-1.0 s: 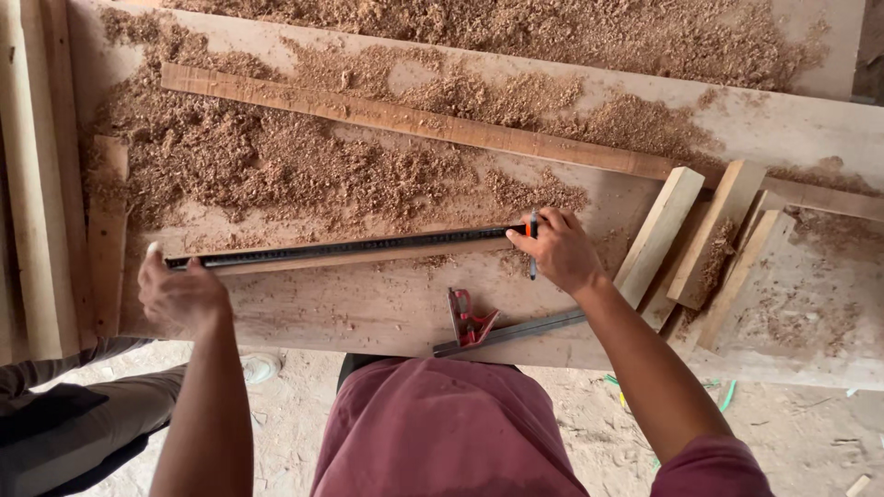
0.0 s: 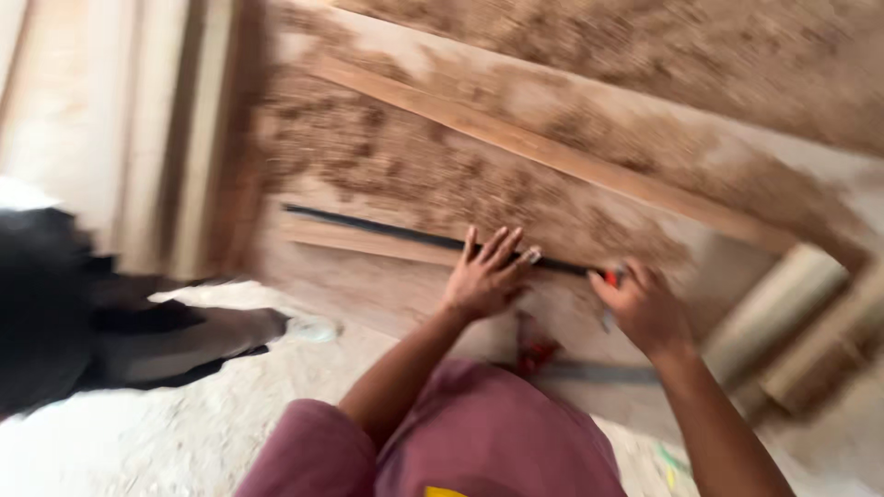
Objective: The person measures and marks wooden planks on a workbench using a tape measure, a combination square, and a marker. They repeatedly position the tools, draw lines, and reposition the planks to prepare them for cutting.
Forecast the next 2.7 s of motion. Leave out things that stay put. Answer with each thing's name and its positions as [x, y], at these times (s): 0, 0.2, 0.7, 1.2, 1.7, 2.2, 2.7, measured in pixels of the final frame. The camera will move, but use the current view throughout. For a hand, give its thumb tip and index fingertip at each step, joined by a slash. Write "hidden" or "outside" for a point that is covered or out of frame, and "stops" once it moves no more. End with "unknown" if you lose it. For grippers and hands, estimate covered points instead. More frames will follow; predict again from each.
orange tape measure with black blade: [449, 243] [466, 254] [468, 258] [435, 254] [448, 255] [455, 251] [447, 249]
blue marker: [609, 309] [606, 307] [616, 313] [620, 309] [624, 311] [619, 326] hidden
left hand: [527, 289]/[533, 248] [444, 242]/[420, 211] [350, 230]/[311, 220] [497, 259]/[509, 242] [552, 270]/[571, 254] [626, 288]/[655, 286] [601, 270]/[611, 261]
right hand: [616, 295]/[594, 276] [610, 294]/[588, 276] [620, 296]/[597, 278] [616, 296]/[602, 284] [620, 296]/[611, 292] [618, 292]/[623, 297] [603, 290]/[602, 283]

